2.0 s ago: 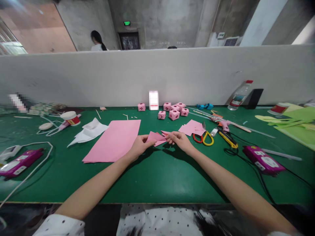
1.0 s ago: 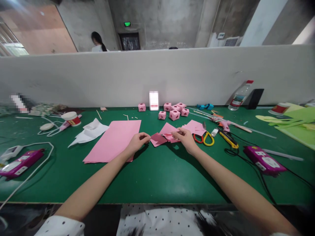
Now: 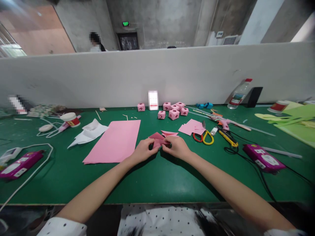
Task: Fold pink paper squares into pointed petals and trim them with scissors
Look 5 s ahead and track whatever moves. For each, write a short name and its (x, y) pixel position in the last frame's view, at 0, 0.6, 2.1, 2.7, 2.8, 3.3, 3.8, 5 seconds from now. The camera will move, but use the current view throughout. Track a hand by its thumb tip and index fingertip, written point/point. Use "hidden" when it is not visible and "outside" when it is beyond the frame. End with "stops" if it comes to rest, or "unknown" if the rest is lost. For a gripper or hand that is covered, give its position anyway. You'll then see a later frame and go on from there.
left hand: (159, 147)/(157, 149) (158, 146)/(160, 141) (149, 140)/(149, 141) (147, 135)/(148, 135) (150, 136)/(151, 134) (151, 139)/(155, 134) (151, 140)/(155, 138) (154, 138)/(154, 137)
right hand: (163, 146)/(167, 147) (169, 135)/(168, 137) (163, 140)/(164, 143) (172, 132)/(170, 133) (175, 130)/(173, 130) (182, 134)/(174, 130) (167, 142)/(161, 140) (166, 137)/(165, 137)

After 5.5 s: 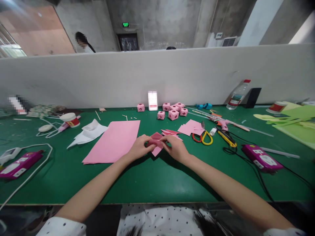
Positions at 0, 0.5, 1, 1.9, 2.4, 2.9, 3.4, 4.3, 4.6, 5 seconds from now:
pink paper square: (157, 146) (157, 141) (157, 142) (161, 138) (162, 142) (163, 140) (162, 141) (161, 142) stops
left hand: (154, 145)/(157, 144) (156, 140)/(158, 137) (156, 143)/(155, 147) (156, 138)/(158, 145) (159, 143)/(159, 146) (159, 143)/(159, 145) (159, 143)/(159, 145) (157, 143)/(155, 146) (157, 143)/(155, 146) (155, 141)/(153, 144)
right hand: (162, 143)/(159, 142) (169, 131)/(162, 138) (158, 145)/(157, 144) (163, 138)/(164, 140) (159, 142)/(159, 145) (160, 141)/(159, 144) (159, 142)/(159, 144) (161, 140)/(163, 145) stops

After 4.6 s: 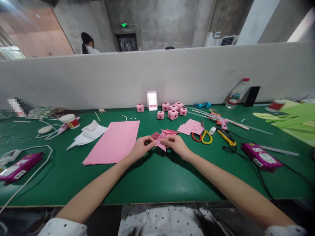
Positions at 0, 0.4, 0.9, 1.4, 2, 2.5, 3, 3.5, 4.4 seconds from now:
left hand: (157, 142)/(154, 146) (154, 141)/(153, 144) (156, 141)/(154, 145) (157, 147)/(159, 136) (156, 146)/(158, 146) (156, 143)/(156, 144) (152, 139)/(152, 141) (160, 144)/(159, 146) (160, 142)/(158, 145)
right hand: (160, 140)/(163, 145) (161, 140)/(163, 143) (163, 138)/(163, 141) (162, 143)/(160, 143) (161, 145)/(160, 146) (168, 137)/(166, 138) (169, 135)/(167, 134) (161, 142)/(162, 145) (161, 138)/(162, 141)

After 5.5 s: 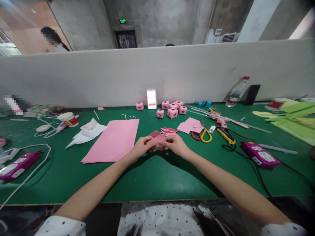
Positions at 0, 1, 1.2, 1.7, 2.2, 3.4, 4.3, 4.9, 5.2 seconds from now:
pink paper square: (158, 141) (154, 150) (154, 150) (153, 151) (151, 152) (157, 138) (157, 138) (158, 142) (157, 142)
right hand: (158, 142)/(160, 147) (154, 153)/(158, 157) (154, 153)/(158, 157) (153, 155)/(157, 159) (152, 155)/(156, 160) (160, 143)/(159, 137) (172, 132)/(171, 133) (161, 144)/(159, 145) (166, 139)/(165, 141)

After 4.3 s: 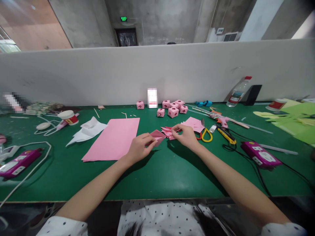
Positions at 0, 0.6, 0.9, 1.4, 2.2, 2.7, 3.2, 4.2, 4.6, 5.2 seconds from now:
left hand: (156, 142)/(156, 144) (159, 143)/(159, 145) (156, 142)/(156, 146) (157, 141)/(156, 143) (149, 131)/(151, 134) (155, 137)/(154, 141) (154, 136)/(154, 137) (156, 137)/(156, 141) (154, 136)/(156, 140) (155, 145)/(155, 148)
right hand: (173, 131)/(172, 132) (162, 143)/(160, 144) (167, 139)/(165, 140) (159, 143)/(157, 143) (165, 133)/(164, 135) (160, 139)/(161, 141) (165, 133)/(155, 139) (162, 137)/(161, 141) (162, 136)/(162, 139) (161, 141)/(160, 142)

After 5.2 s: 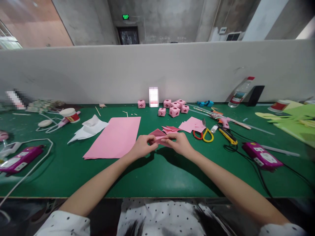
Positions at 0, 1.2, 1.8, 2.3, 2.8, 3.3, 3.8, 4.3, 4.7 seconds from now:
left hand: (156, 144)/(156, 147) (159, 140)/(158, 142) (160, 142)/(159, 145) (160, 145)/(157, 148) (161, 143)/(159, 146) (159, 140)/(155, 144) (158, 142)/(157, 143) (157, 141)/(157, 142) (153, 139)/(150, 143)

